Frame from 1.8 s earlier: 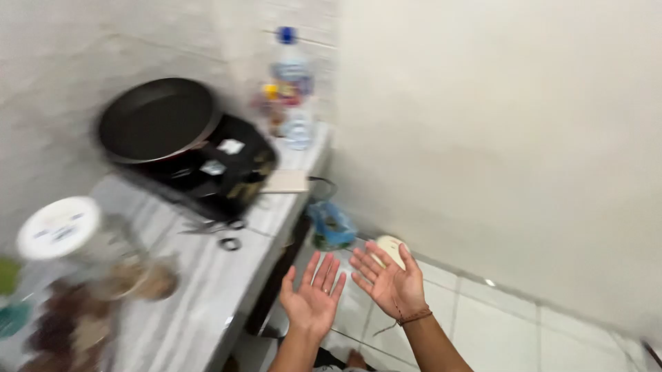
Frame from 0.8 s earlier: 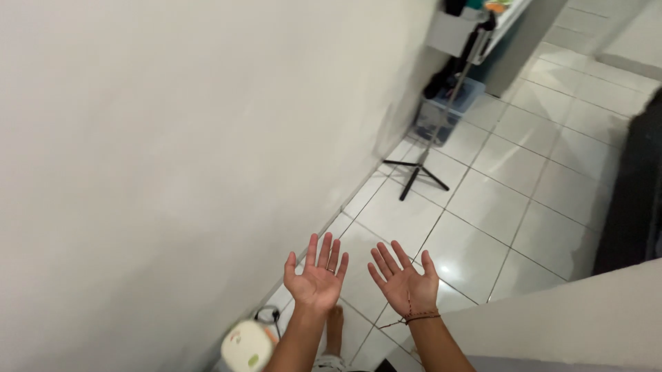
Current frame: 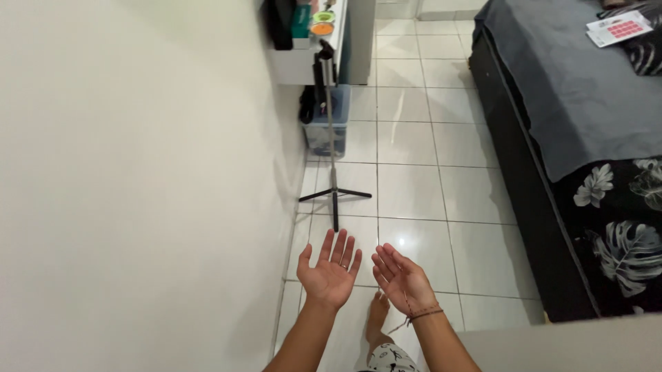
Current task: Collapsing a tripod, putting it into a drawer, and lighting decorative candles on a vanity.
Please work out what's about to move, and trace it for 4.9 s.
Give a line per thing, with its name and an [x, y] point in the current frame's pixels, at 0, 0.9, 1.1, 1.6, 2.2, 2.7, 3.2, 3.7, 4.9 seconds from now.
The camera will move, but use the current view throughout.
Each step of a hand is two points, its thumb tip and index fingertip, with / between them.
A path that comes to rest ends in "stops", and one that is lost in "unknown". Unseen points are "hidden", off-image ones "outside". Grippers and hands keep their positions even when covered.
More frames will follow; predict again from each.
black and silver telescopic tripod: [331, 132] [331, 132] [331, 132] [331, 132] [296, 133] [295, 138] [307, 124] [314, 164] [339, 142]
left hand: [310, 245]/[331, 231] [349, 108]/[359, 106] [344, 105]/[347, 107] [327, 105]/[331, 106] [295, 84]/[274, 96] [289, 87]/[277, 94] [302, 74]/[300, 83] [325, 90]/[319, 103] [356, 103]/[359, 107]
right hand: [397, 253]/[386, 246] [394, 108]/[388, 114] [380, 92]/[370, 99] [352, 74]/[341, 87] [344, 62]/[342, 78] [341, 72]/[340, 87] [337, 105]/[336, 114] [353, 121]/[359, 140] [390, 59]/[386, 66]

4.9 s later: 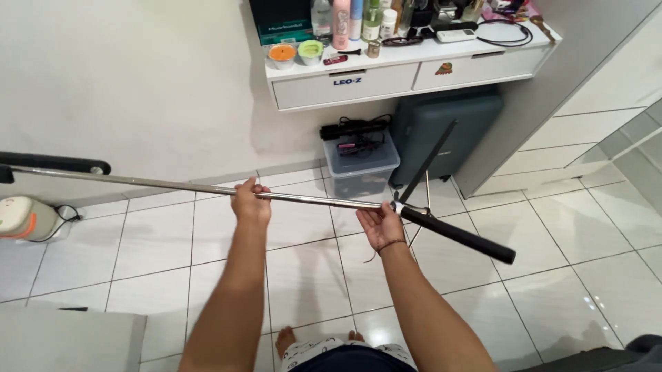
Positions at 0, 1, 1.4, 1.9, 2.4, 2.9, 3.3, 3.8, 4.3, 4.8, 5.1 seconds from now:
black and silver telescopic tripod: [259, 194] [261, 188] [263, 192] [274, 200] [300, 185] [347, 186] [363, 177] [366, 163] [365, 159] [363, 155] [355, 161]
left hand: [254, 177]/[252, 182] [283, 174]/[275, 179] [293, 176]/[284, 182] [302, 186]/[292, 193] [330, 175]/[319, 184] [375, 176]/[364, 186] [392, 166]/[380, 175] [394, 151]/[383, 162] [391, 145]/[375, 149] [403, 140]/[391, 151] [399, 143]/[386, 152]
right hand: [386, 202]/[373, 201] [388, 213]/[402, 201] [393, 211]/[403, 207] [397, 232]/[418, 204] [419, 230]/[426, 203] [460, 220]/[461, 196] [477, 204]/[471, 187] [483, 177]/[472, 165] [544, 143]/[523, 160] [520, 149]/[506, 182] [515, 147]/[480, 189]

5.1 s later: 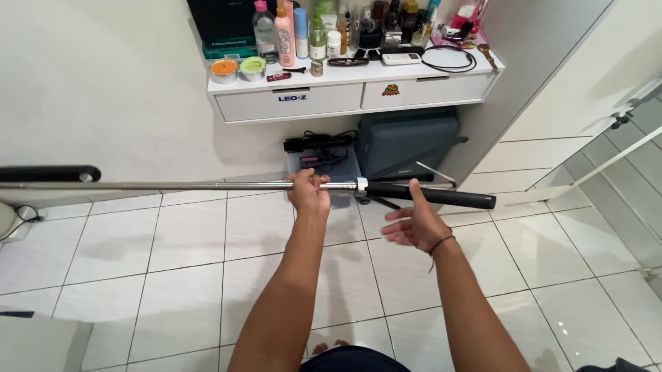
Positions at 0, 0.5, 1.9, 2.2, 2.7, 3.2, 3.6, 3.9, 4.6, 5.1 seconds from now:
black and silver telescopic tripod: [253, 186] [258, 190] [211, 115] [215, 116] [223, 100] [233, 112] [257, 122] [281, 140] [269, 159] [277, 167]
left hand: [312, 169]/[298, 178] [319, 177]/[308, 184] [287, 134]/[268, 145] [290, 134]/[271, 145] [315, 145]/[296, 154] [271, 118]/[266, 126] [274, 127]/[274, 129] [148, 40]/[115, 53] outside outside
right hand: [415, 180]/[388, 220] [411, 179]/[397, 178] [380, 222]/[378, 208] [379, 219]/[378, 205] [351, 213]/[357, 206] [363, 219]/[371, 209] [347, 227]/[353, 227] [357, 250]/[362, 251] [355, 263]/[360, 274] [347, 269]/[351, 280]

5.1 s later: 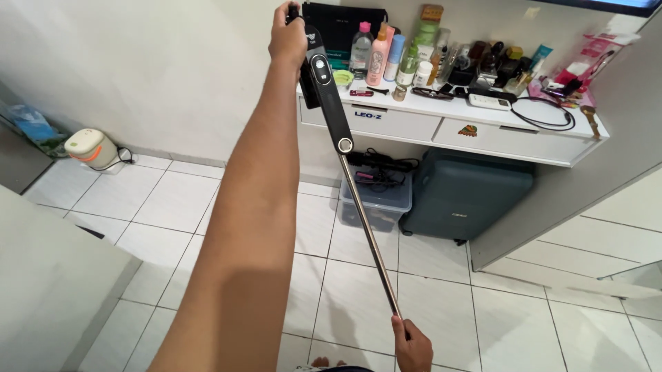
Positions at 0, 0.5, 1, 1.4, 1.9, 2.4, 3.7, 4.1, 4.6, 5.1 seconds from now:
black and silver telescopic tripod: [357, 196] [368, 199] [401, 248] [410, 234] [403, 245] [406, 245] [415, 310] [415, 308] [408, 277] [402, 277]
left hand: [299, 22]/[296, 3] [324, 42]/[322, 23] [390, 114]/[384, 100] [444, 127]/[413, 76] [426, 149]/[405, 95] [425, 119]/[417, 98] [431, 234]/[426, 209] [425, 236]/[422, 211] [419, 170]/[406, 160] [416, 169]/[419, 182]
right hand: [395, 317]/[396, 330] [400, 309]/[403, 329] [399, 276]/[396, 301] [403, 260]/[399, 290] [382, 330]/[384, 334] [388, 354]/[388, 353] [392, 351]/[395, 353] outside outside outside

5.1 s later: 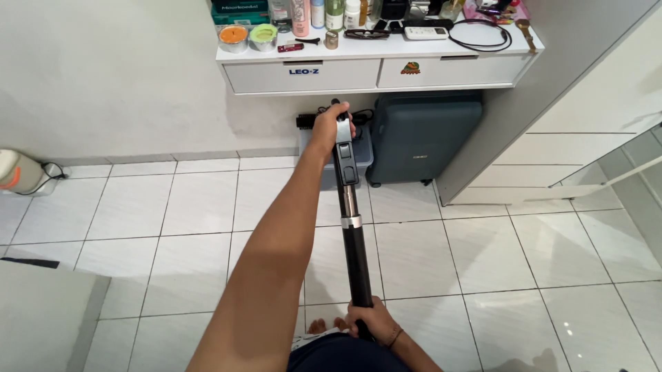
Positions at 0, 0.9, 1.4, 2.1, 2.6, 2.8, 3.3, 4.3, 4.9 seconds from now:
black and silver telescopic tripod: [351, 217] [358, 239] [360, 244] [374, 203] [378, 197] [379, 198] [391, 201] [390, 188] [398, 180]
left hand: [345, 105]/[351, 118] [350, 146]/[359, 160] [353, 161]/[361, 173] [332, 115]/[349, 124] [336, 121]/[342, 125] [337, 124]/[344, 127] [355, 124]/[362, 128] [360, 93]/[373, 97] [371, 103]/[384, 108]
right hand: [348, 313]/[351, 315] [354, 312]/[357, 315] [355, 317]/[356, 314] [379, 268]/[401, 242] [394, 249]/[434, 244] [392, 247]/[431, 249] [394, 248]/[432, 253] [386, 256]/[403, 248] [389, 247]/[406, 237]

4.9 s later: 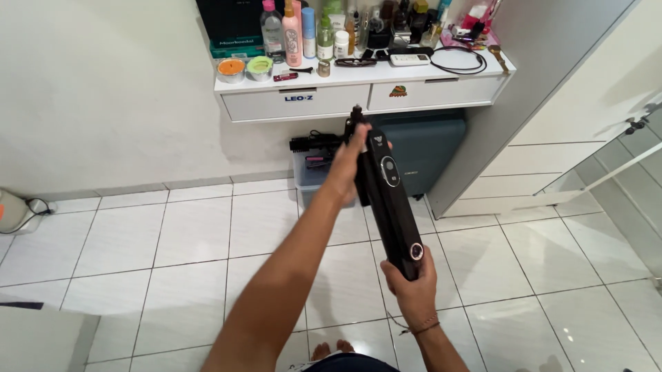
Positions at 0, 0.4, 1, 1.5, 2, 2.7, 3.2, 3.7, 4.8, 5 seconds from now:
black and silver telescopic tripod: [388, 196] [379, 185] [382, 182] [377, 186] [366, 198] [402, 183] [415, 155] [375, 114] [329, 121] [328, 119]
left hand: [358, 126]/[371, 130] [392, 169]/[376, 151] [403, 192]/[389, 150] [385, 201]/[393, 175] [355, 213]/[391, 192] [390, 169]/[393, 150] [401, 142]/[394, 130] [335, 111]/[365, 94] [282, 128]/[289, 123] [282, 125]/[293, 120]
right hand: [383, 262]/[399, 251] [379, 250]/[405, 226] [366, 254]/[378, 238] [373, 252]/[380, 229] [360, 257]/[365, 247] [451, 209]/[451, 200] [454, 167]/[449, 166] [406, 116]/[411, 125] [364, 98]/[371, 106] [364, 97]/[371, 106]

